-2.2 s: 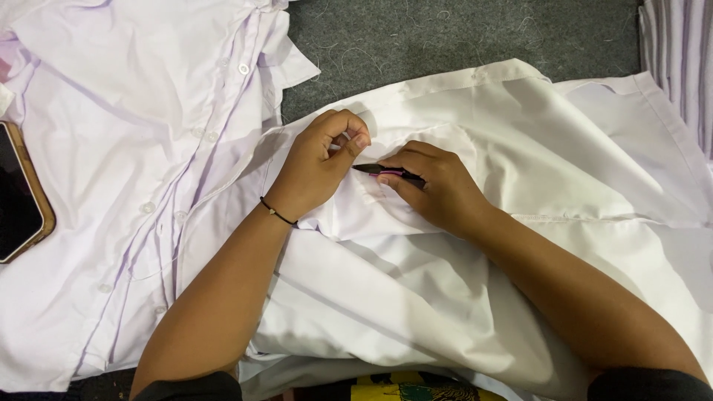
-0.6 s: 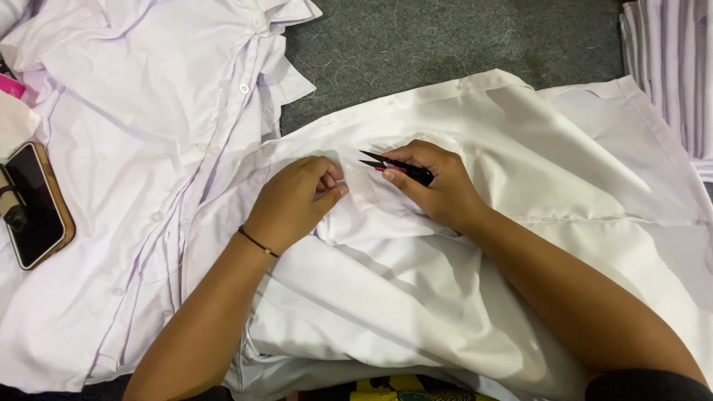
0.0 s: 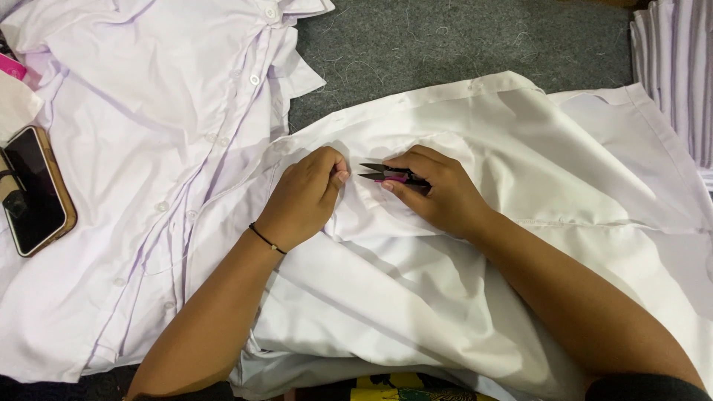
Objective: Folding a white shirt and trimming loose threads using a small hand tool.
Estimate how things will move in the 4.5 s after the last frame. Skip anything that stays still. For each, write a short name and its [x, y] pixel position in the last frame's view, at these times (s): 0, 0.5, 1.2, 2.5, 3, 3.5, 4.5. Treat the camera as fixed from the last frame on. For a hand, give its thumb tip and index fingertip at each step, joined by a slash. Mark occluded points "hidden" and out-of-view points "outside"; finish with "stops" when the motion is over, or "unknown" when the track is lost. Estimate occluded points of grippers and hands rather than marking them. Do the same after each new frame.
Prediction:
black and pink thread snips: [394, 175] [387, 179] [389, 178] [412, 137] [413, 140] [414, 144] outside
white shirt with badge and flag patch: [446, 239] [444, 241] [445, 243] [446, 247] [446, 247] [446, 247] [482, 267]
right hand: [388, 182]/[385, 163] [383, 183]/[380, 170] [384, 177]/[378, 169] [416, 144]/[410, 136] [419, 144]/[412, 138] [418, 151]/[412, 142] outside

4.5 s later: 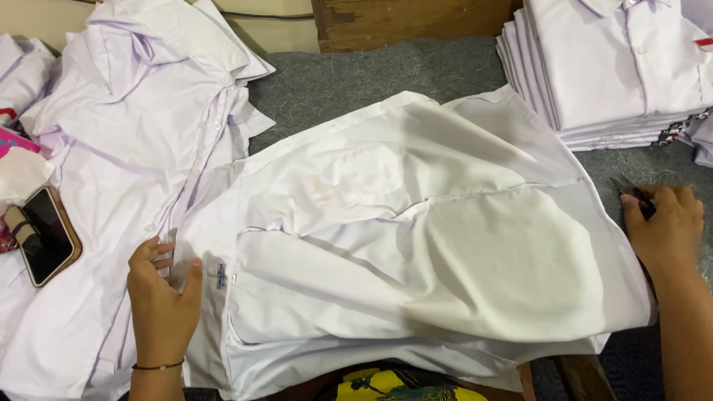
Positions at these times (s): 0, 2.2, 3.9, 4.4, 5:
black and pink thread snips: [635, 195] hidden hidden hidden [616, 197]
white shirt with badge and flag patch: [418, 239] [406, 245] [391, 221] [409, 233] [407, 278]
left hand: [197, 263]/[156, 242] [258, 274]/[255, 282] [156, 155]/[154, 148] [160, 209]/[176, 195] [221, 279]/[240, 216]

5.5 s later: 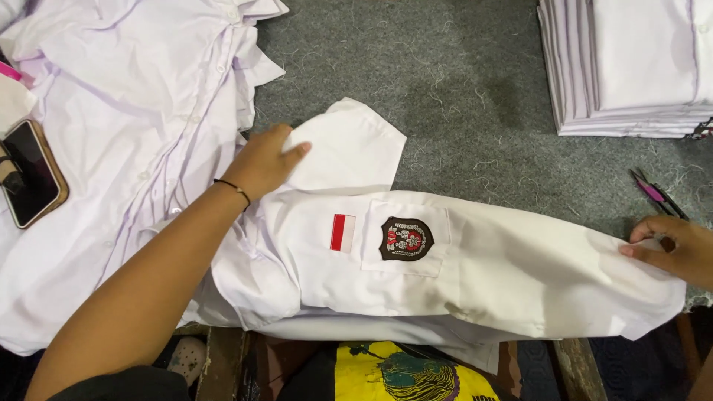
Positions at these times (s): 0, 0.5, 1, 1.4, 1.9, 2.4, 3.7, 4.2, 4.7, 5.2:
white shirt with badge and flag patch: [429, 256] [429, 215] [422, 226] [420, 230] [407, 235] [402, 232] stops
left hand: [308, 145]/[292, 146] [234, 56]/[218, 65] [274, 227]/[234, 184] [232, 246]/[242, 209] [312, 224]/[291, 170] [302, 242]/[266, 175] [305, 257]/[266, 179] [305, 257]/[263, 179] [305, 259]/[249, 179] [303, 257]/[250, 180]
right hand: [624, 250]/[634, 249] [675, 129]/[683, 126] [614, 198]/[631, 230] [617, 207]/[641, 232] [465, 146]/[462, 130] [463, 88]/[467, 113] [324, 217]/[317, 222] [321, 219]/[326, 223] [281, 221]/[276, 211] [335, 156]/[334, 156]

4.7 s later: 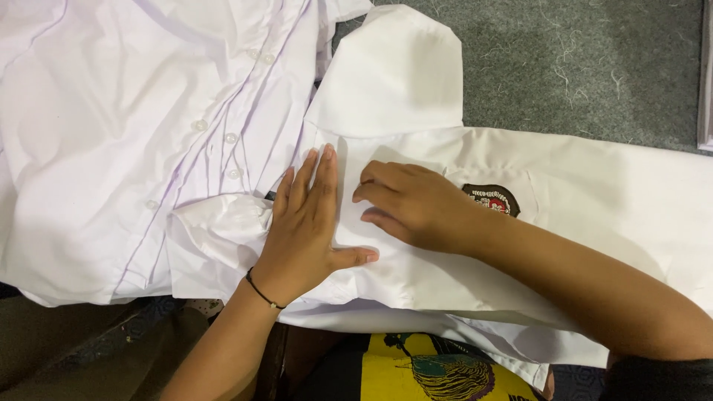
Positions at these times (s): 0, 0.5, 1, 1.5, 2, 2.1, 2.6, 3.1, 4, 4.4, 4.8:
left hand: [378, 257]/[330, 154] [377, 256]/[332, 156] [380, 259]/[328, 151] [376, 255]/[329, 157] [378, 254]/[334, 157] [377, 253]/[333, 156] [379, 252]/[340, 157] [388, 250]/[357, 157] [392, 255]/[365, 162] [404, 246]/[384, 157] [503, 239]/[522, 153]
right hand: [365, 214]/[359, 200] [443, 141]/[441, 141] [354, 214]/[364, 215] [521, 69]/[517, 89] [406, 236]/[374, 191] [383, 261]/[354, 216] [547, 115]/[551, 68] [572, 134]/[577, 87] outside outside outside

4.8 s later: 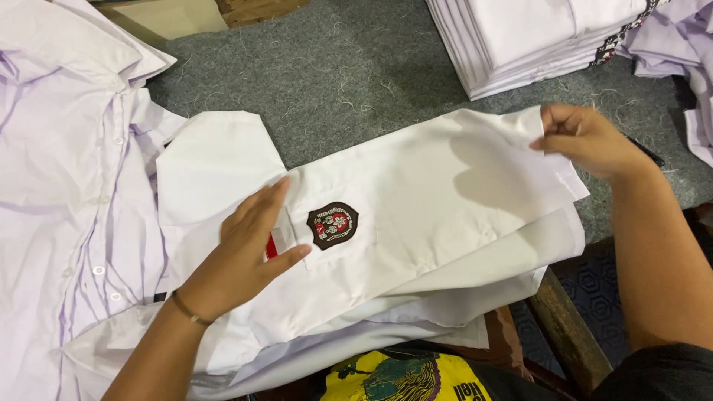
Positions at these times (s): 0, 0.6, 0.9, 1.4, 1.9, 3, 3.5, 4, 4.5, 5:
left hand: [305, 248]/[289, 182] [311, 236]/[304, 186] [339, 314]/[352, 276] [310, 326]/[327, 298] [236, 266]/[218, 221] [160, 235]/[152, 232] [139, 247]/[149, 219] [164, 360]/[184, 329] [150, 379]/[168, 347] [306, 266]/[285, 222]
right hand: [532, 148]/[548, 144] [548, 105]/[564, 125] [526, 102]/[544, 126] [532, 152]/[528, 136] [525, 111]/[534, 110] [540, 90]/[553, 84] [510, 118]/[527, 98] [418, 288]/[384, 238] [417, 277]/[386, 267] [333, 264]/[306, 224]

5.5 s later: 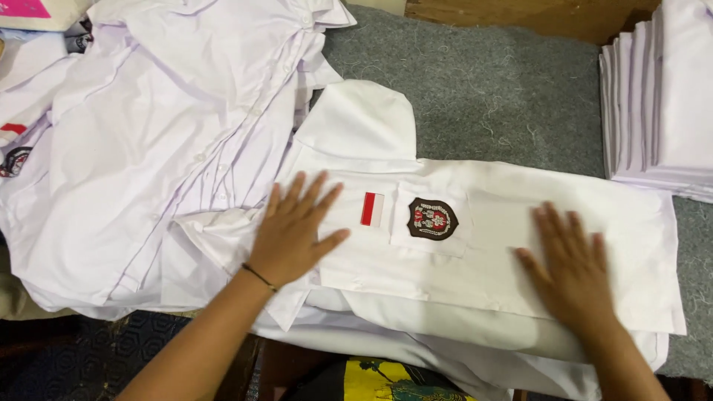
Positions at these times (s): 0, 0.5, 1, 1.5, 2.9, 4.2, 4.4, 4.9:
left hand: [348, 231]/[341, 183] [321, 265]/[327, 199] [312, 274]/[332, 204] [391, 158]/[394, 124] [359, 209]/[347, 167] [318, 207]/[319, 171] [318, 208]/[319, 172] [325, 206]/[319, 168]
right hand: [520, 252]/[539, 207] [600, 253]/[630, 221] [591, 256]/[613, 223] [448, 188]/[447, 159] [550, 224]/[572, 192] [579, 235]/[602, 207] [482, 241]/[491, 192] [564, 256]/[581, 214]

